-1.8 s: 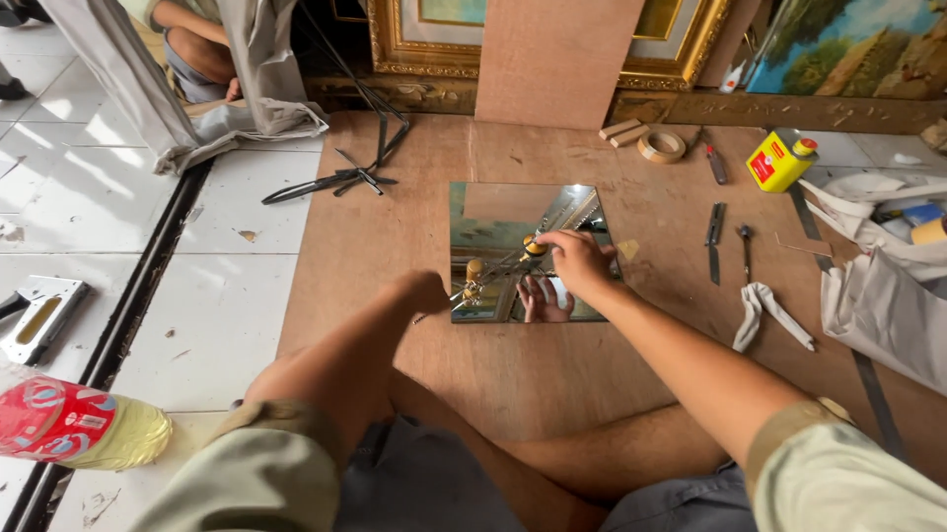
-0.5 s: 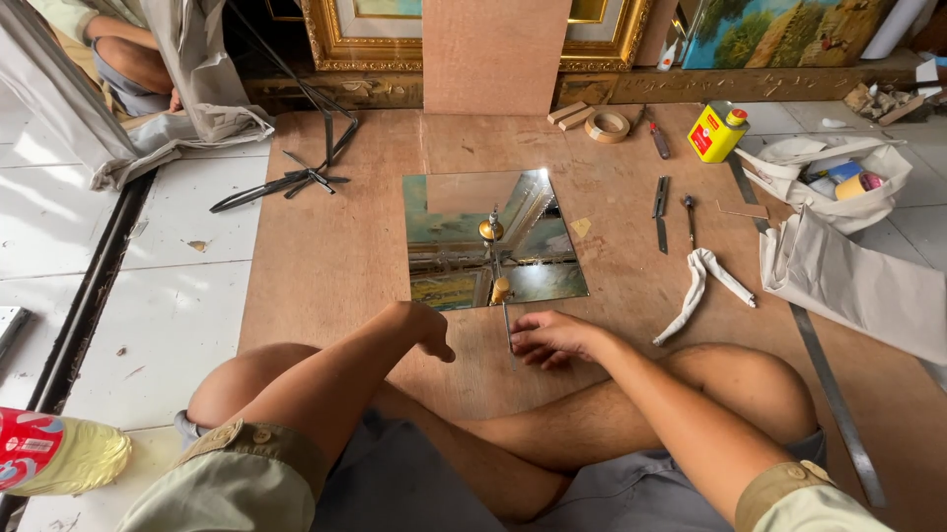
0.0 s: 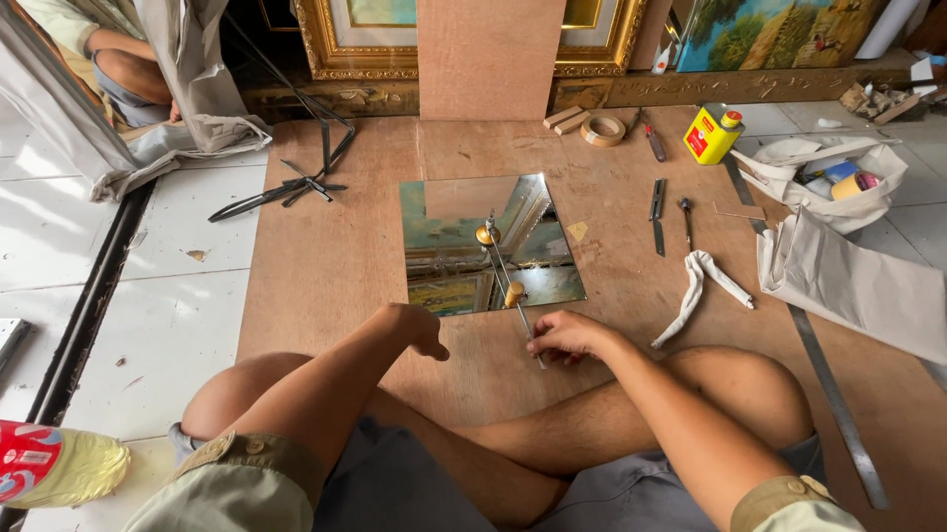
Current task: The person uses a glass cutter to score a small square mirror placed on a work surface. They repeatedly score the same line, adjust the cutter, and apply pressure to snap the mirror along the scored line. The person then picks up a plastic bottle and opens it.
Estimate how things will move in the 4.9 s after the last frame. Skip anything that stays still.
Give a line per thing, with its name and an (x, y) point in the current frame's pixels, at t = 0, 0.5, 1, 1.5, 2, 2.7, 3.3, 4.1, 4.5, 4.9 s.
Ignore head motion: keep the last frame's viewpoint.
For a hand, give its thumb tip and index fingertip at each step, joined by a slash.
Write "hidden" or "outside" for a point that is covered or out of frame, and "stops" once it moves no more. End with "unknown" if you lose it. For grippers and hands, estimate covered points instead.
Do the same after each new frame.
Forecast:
brass circle glass cutter with steel rod: (506, 275) (541, 254) (541, 237) (537, 230) (542, 231) (538, 225) (539, 219) (537, 217) (538, 221) (540, 224)
left hand: (447, 354)/(422, 343) (446, 343)/(413, 337) (446, 338)/(419, 328) (449, 315)/(420, 320) (444, 317)/(419, 321) (459, 252)/(452, 240) (493, 247)/(483, 225) stops
right hand: (526, 352)/(532, 342) (614, 272)/(617, 266) (600, 244)/(599, 241) (599, 220)/(593, 217) (593, 224)/(588, 216) (586, 204)/(586, 205) (488, 213)/(486, 216) (512, 218)/(508, 221) (584, 211)/(573, 221) (578, 214)/(580, 219)

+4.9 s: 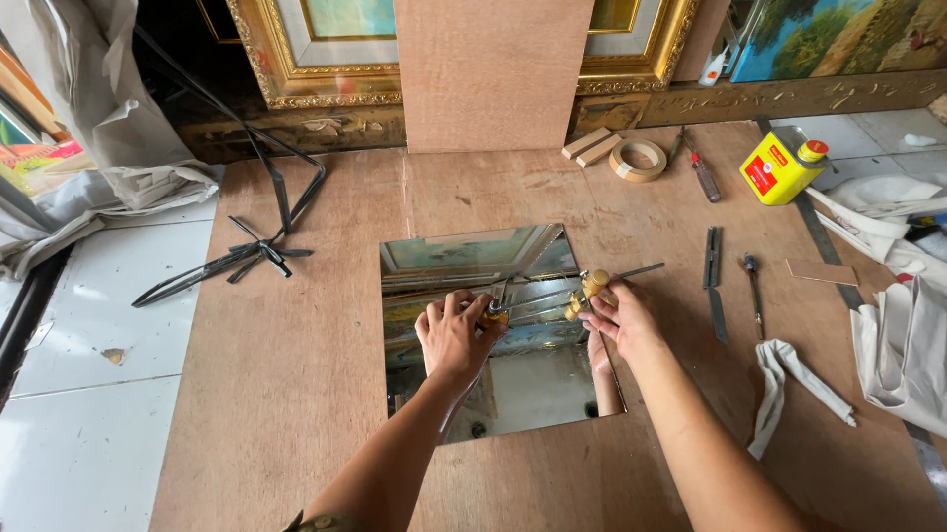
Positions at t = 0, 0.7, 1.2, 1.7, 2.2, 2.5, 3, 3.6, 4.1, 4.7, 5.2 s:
brass circle glass cutter with steel rod: (562, 294) (562, 299) (563, 298) (570, 296) (568, 297) (562, 298) (537, 277) (496, 257) (484, 257) (451, 268) (431, 308)
left hand: (502, 330)/(490, 302) (498, 330)/(487, 303) (500, 329)/(488, 302) (500, 329)/(492, 305) (502, 328)/(489, 315) (505, 338)/(484, 290) (474, 467)/(501, 443) (440, 403)/(440, 386) (434, 405)/(433, 387) (265, 254)/(266, 264) (167, 243)/(173, 264)
right hand: (608, 276)/(610, 281) (606, 283)/(612, 288) (607, 285)/(612, 290) (501, 285)/(498, 285) (496, 277)/(491, 300) (543, 271)/(537, 282) (585, 236)/(578, 261) (483, 196)/(488, 211) (456, 199)/(463, 208) (402, 229)/(419, 231) (372, 301)/(390, 302)

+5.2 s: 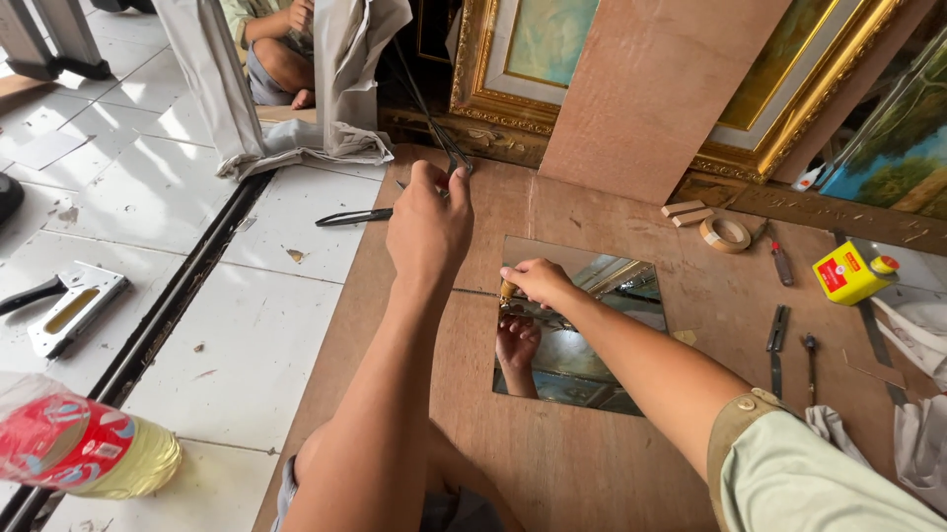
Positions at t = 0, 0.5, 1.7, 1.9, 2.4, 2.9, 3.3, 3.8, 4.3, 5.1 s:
brass circle glass cutter with steel rod: (525, 300) (525, 313) (629, 304) (629, 304) (629, 304) (629, 304) (623, 320) (628, 316) (625, 316) (633, 318)
left hand: (460, 172)/(446, 188) (477, 182)/(461, 199) (507, 339)/(486, 334) (533, 326)/(502, 352) (612, 340)/(634, 354) (639, 321)/(670, 283) (634, 320)/(656, 320) (639, 340)/(672, 302) (633, 337)/(660, 305) (630, 342)/(662, 301)
right hand: (503, 272)/(510, 279) (505, 286)/(513, 295) (747, 381)/(741, 394) (750, 384)/(729, 398) (663, 399)/(639, 351) (742, 383)/(734, 375) (737, 379)/(736, 372) (712, 321)/(700, 317) (718, 332)/(707, 326) (713, 340)/(701, 333)

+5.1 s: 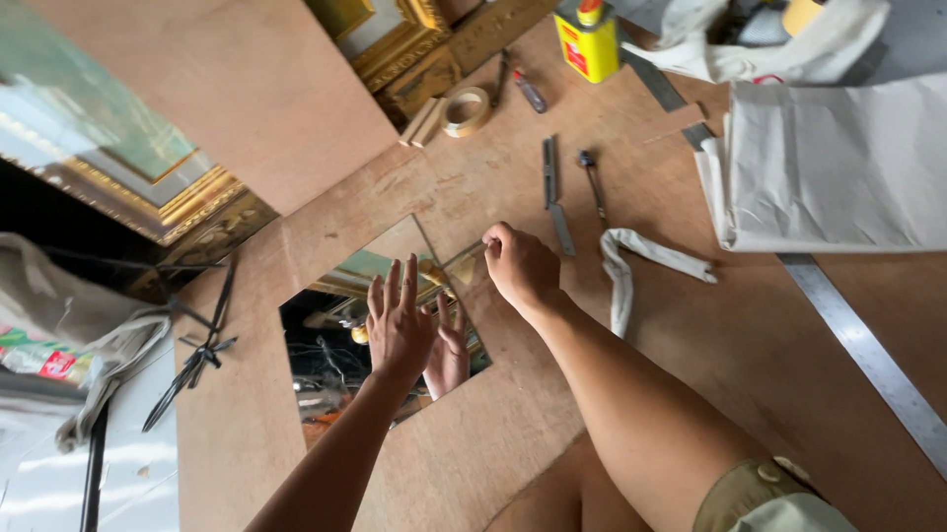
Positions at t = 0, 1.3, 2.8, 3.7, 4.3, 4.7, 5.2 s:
brass circle glass cutter with steel rod: (429, 278) (328, 317) (335, 298) (385, 262) (391, 261) stops
left hand: (422, 315)/(412, 256) (105, 455)/(81, 440) (176, 445)/(166, 416) (240, 440)/(242, 412) (243, 448)/(244, 415) (236, 456)/(238, 420) (236, 459)/(240, 423)
right hand: (491, 245)/(485, 243) (237, 323)/(273, 307) (275, 296)/(281, 286) (325, 238)/(335, 229) (331, 234)/(345, 224) stops

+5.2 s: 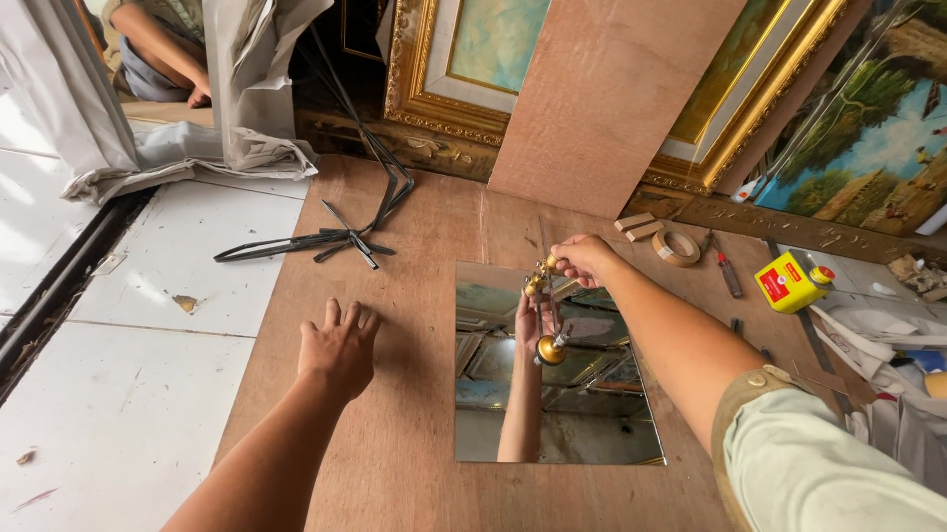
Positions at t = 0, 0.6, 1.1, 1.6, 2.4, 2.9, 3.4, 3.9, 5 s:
left hand: (355, 358)/(372, 327) (462, 359)/(469, 347) (562, 368)/(546, 342) stops
right hand: (552, 249)/(557, 250) (576, 325)/(567, 327) (559, 331)/(557, 335) (559, 339)/(558, 331) (569, 341)/(564, 335) (569, 340)/(562, 334) (574, 339)/(564, 330) (576, 340)/(565, 332) (567, 324)/(556, 323)

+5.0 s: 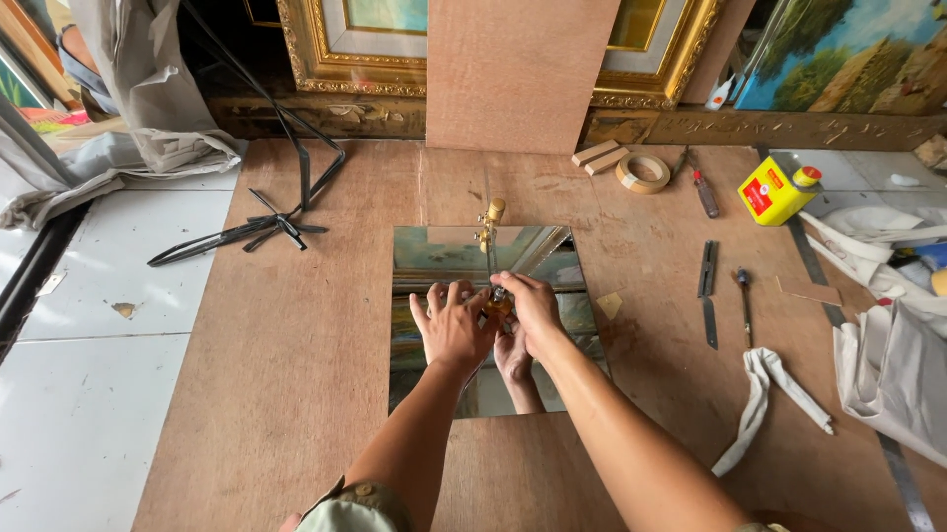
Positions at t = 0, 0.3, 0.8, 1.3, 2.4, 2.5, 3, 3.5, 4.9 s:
brass circle glass cutter with steel rod: (493, 256) (493, 255) (489, 250) (502, 250) (426, 321) (427, 340) (504, 373) (511, 374) (556, 288)
left hand: (498, 316)/(490, 298) (489, 333)/(479, 277) (359, 363)/(402, 315) (349, 331)/(362, 300) (247, 283)/(242, 253) (253, 285)/(249, 257) (297, 311)/(294, 286) (305, 322)/(304, 295) (323, 320)/(310, 292)
right hand: (502, 273)/(495, 273) (505, 244)/(522, 237) (486, 194)/(492, 191) (499, 204)/(498, 195) (417, 286)/(401, 280) (425, 305)/(409, 300) (523, 360)/(505, 351) (508, 386)/(508, 374) (612, 276)/(604, 262)

